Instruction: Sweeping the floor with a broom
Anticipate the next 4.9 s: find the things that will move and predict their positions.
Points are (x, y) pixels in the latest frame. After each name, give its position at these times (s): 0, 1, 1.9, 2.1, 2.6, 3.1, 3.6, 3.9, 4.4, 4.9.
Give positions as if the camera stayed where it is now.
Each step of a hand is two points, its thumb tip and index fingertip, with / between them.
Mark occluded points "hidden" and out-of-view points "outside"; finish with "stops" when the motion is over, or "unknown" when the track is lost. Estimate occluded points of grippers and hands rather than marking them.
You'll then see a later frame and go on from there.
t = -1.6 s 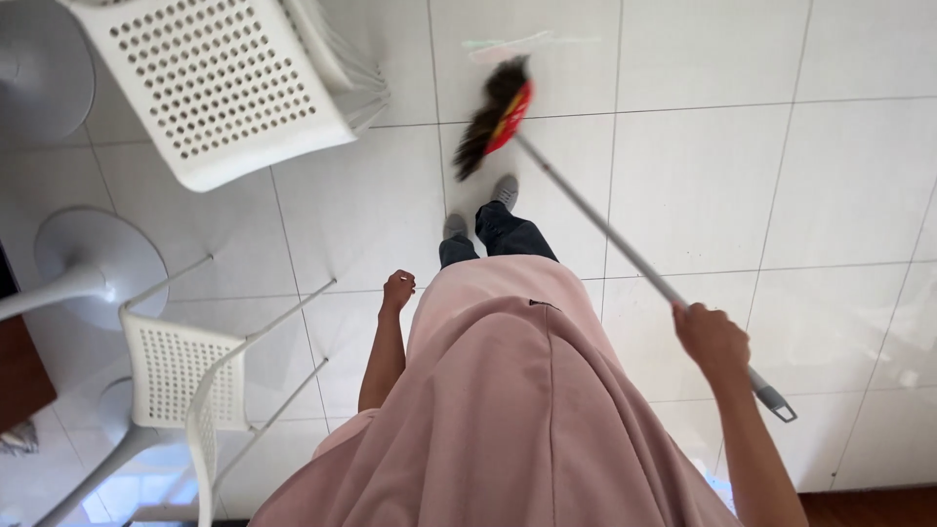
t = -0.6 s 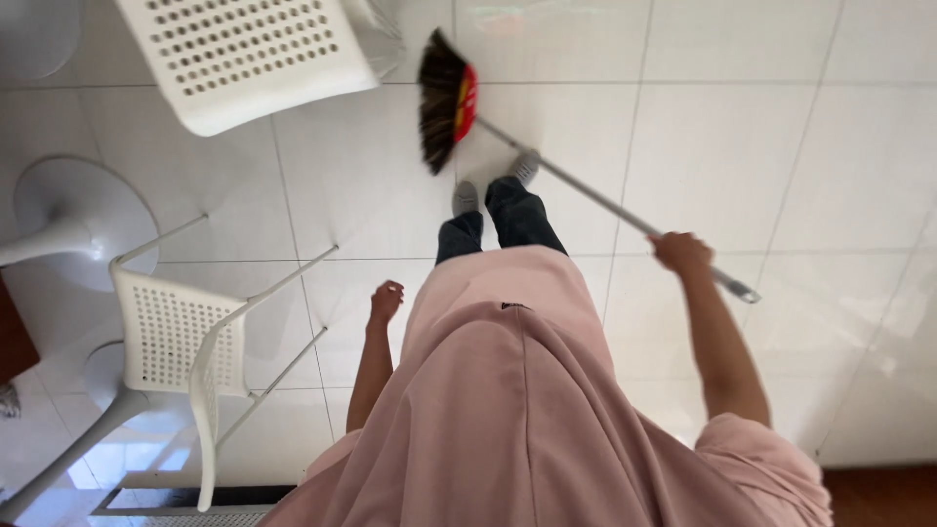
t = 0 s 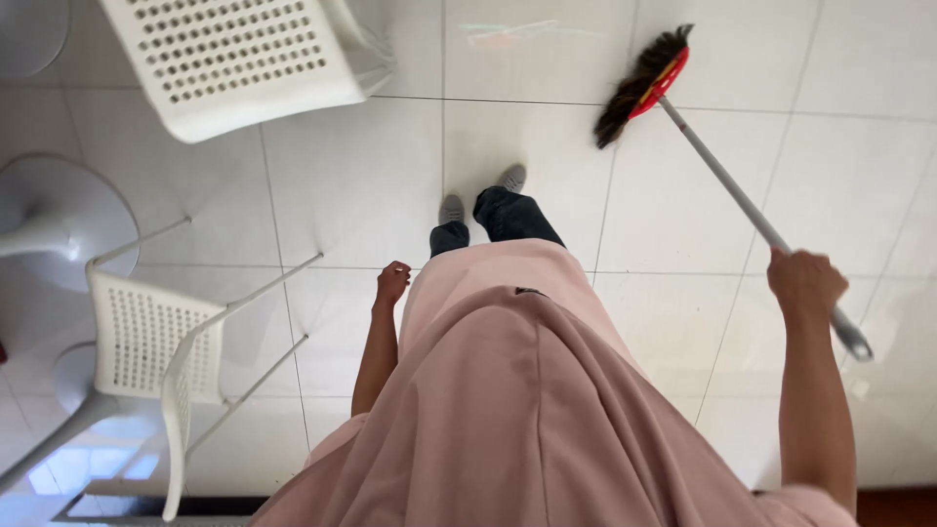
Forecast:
broom with red head and gray handle: (725, 179) (421, 208) (780, 147) (791, 128) outside outside outside outside (777, 203) (561, 225)
left hand: (407, 267)/(411, 269) (384, 312)/(388, 308) (461, 184)/(461, 184) (453, 174)/(450, 172) (461, 36)/(465, 38) (419, 49)/(423, 52) outside outside outside outside
right hand: (777, 246)/(793, 275) (497, 224)/(500, 229) (823, 207)/(828, 220) (825, 181)/(831, 211) (604, 67)/(614, 76) (645, 23)/(651, 28) outside outside (791, 325)/(778, 370) (555, 243)/(541, 254)

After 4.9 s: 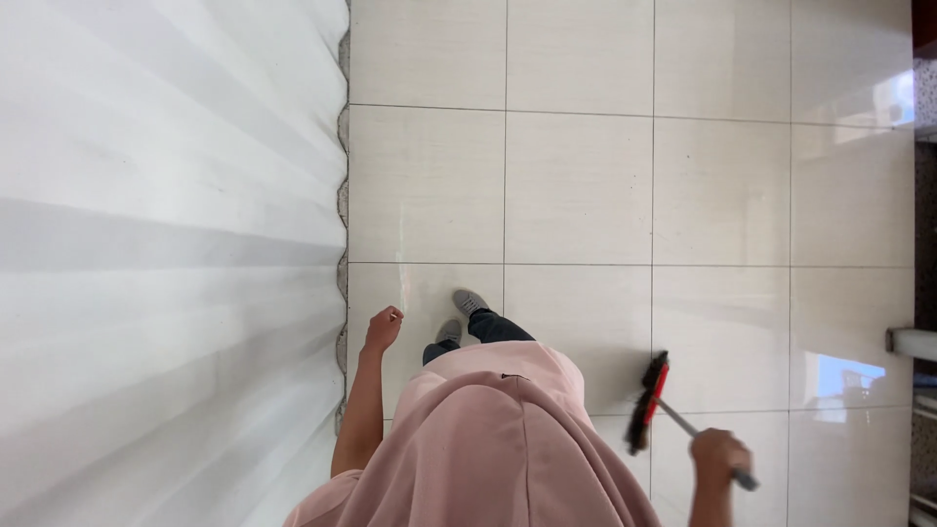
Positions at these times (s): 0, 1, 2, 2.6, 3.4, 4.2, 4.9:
broom with red head and gray handle: (681, 422) (579, 375) (597, 406) (527, 266) (730, 459) (761, 443) (776, 253)
left hand: (398, 315)/(404, 318) (394, 375)/(400, 373) (416, 386)/(424, 387) (427, 403)/(432, 401) (455, 355)/(462, 356) (465, 335)/(463, 337) (494, 286)/(496, 287)
right hand: (706, 441)/(712, 445) (619, 440)/(624, 450) (662, 521)/outside (559, 322)/(564, 331) outside (753, 481)/(754, 486) (811, 295)/(811, 299)

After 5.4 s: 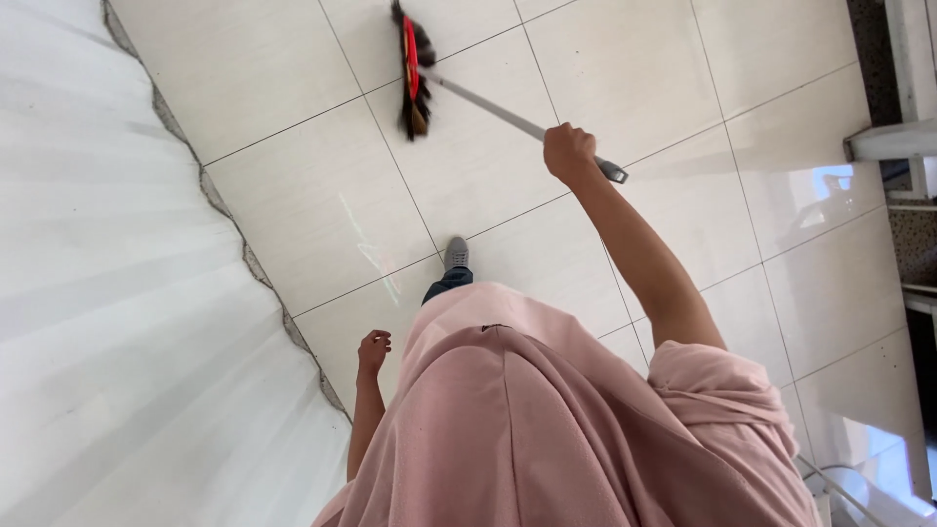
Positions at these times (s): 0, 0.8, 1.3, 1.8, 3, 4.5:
broom with red head and gray handle: (501, 113) (665, 270) (503, 207) (562, 193) (577, 303) (793, 386)
left hand: (385, 334)/(390, 331) (390, 308)/(396, 305) (395, 321)/(402, 316) (374, 330)/(381, 326) (404, 304)/(410, 301) (529, 270)/(532, 268)
right hand: (559, 152)/(559, 152) (707, 318)/(709, 323) (552, 260)/(561, 270) (649, 266)/(657, 278) (613, 378)/(612, 390) (791, 415)/(793, 419)

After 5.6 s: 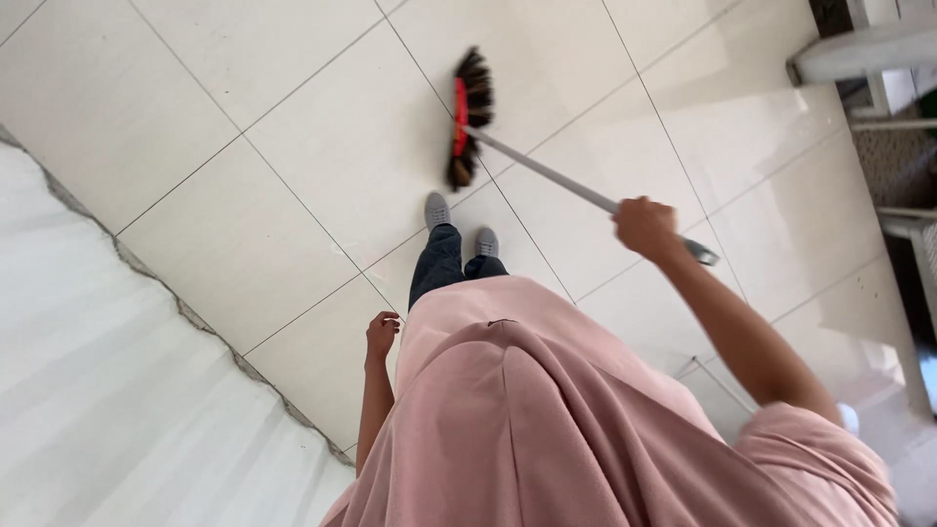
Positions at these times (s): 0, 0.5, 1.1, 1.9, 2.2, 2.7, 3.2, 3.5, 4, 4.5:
broom with red head and gray handle: (559, 179) (368, 65) (738, 157) (804, 63) (685, 26) outside outside outside outside outside
left hand: (393, 321)/(400, 314) (353, 313)/(359, 306) (355, 234)/(368, 229) (450, 254)/(451, 250) (453, 219)/(459, 213) (418, 240)/(421, 234) (387, 182)/(394, 178) (347, 69)/(358, 67) (469, 124)/(473, 127) (482, 97)/(488, 97)
right hand: (619, 220)/(628, 220) (464, 116)/(476, 101) (809, 238)/(830, 257) (841, 119)/(840, 126) (777, 63)/(778, 74) (449, 17)/(453, 22) outside (902, 15)/(930, 37) (874, 13)/(880, 21) outside

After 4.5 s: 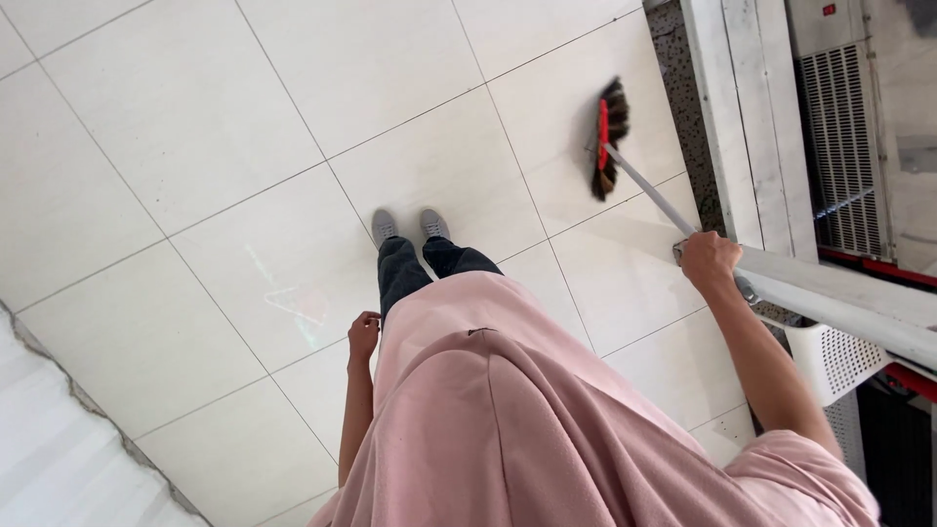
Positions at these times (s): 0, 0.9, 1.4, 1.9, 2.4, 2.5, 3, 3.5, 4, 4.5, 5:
broom with red head and gray handle: (656, 198) (269, 121) (545, 181) (639, 217) (643, 93) (630, 51) outside (226, 71) outside (622, 147) (532, 194)
left hand: (374, 318)/(381, 313) (335, 352)/(338, 344) (300, 292)/(312, 288) (277, 264)/(286, 262) (337, 259)/(343, 253) (334, 248)/(339, 243) (358, 290)/(363, 282) (346, 297)/(350, 289) (339, 314)/(351, 305) (283, 269)/(292, 260) (308, 308)/(315, 302)
right hand: (686, 248)/(702, 255) (365, 129)/(380, 126) (648, 231)/(674, 271) (658, 249)/(666, 260) (662, 117)/(666, 131) (653, 87)/(655, 98) outside (304, 62)/(309, 60) outside (663, 179)/(679, 189) (582, 244)/(602, 252)

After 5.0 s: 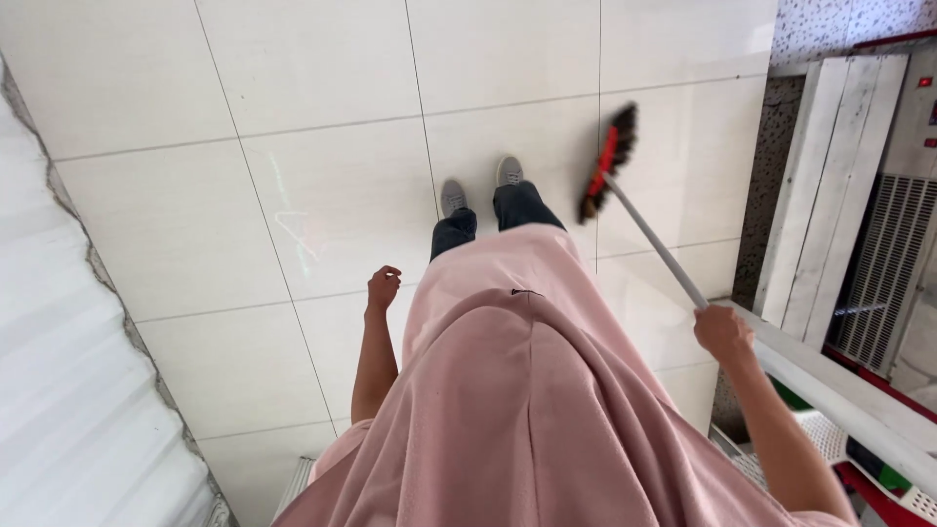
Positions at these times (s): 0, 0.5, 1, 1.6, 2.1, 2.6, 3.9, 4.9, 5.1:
broom with red head and gray handle: (659, 246) (458, 108) outside outside outside outside outside outside outside
left hand: (395, 276)/(401, 272) (395, 265)/(399, 259) (431, 262)/(439, 259) (488, 185)/(493, 180) (497, 169)/(500, 168) (488, 145)/(491, 139) (435, 123)/(441, 116) (439, 132)/(443, 126) (440, 137)/(443, 133)
right hand: (698, 312)/(709, 324) (542, 166)/(548, 168) outside outside outside outside outside outside outside

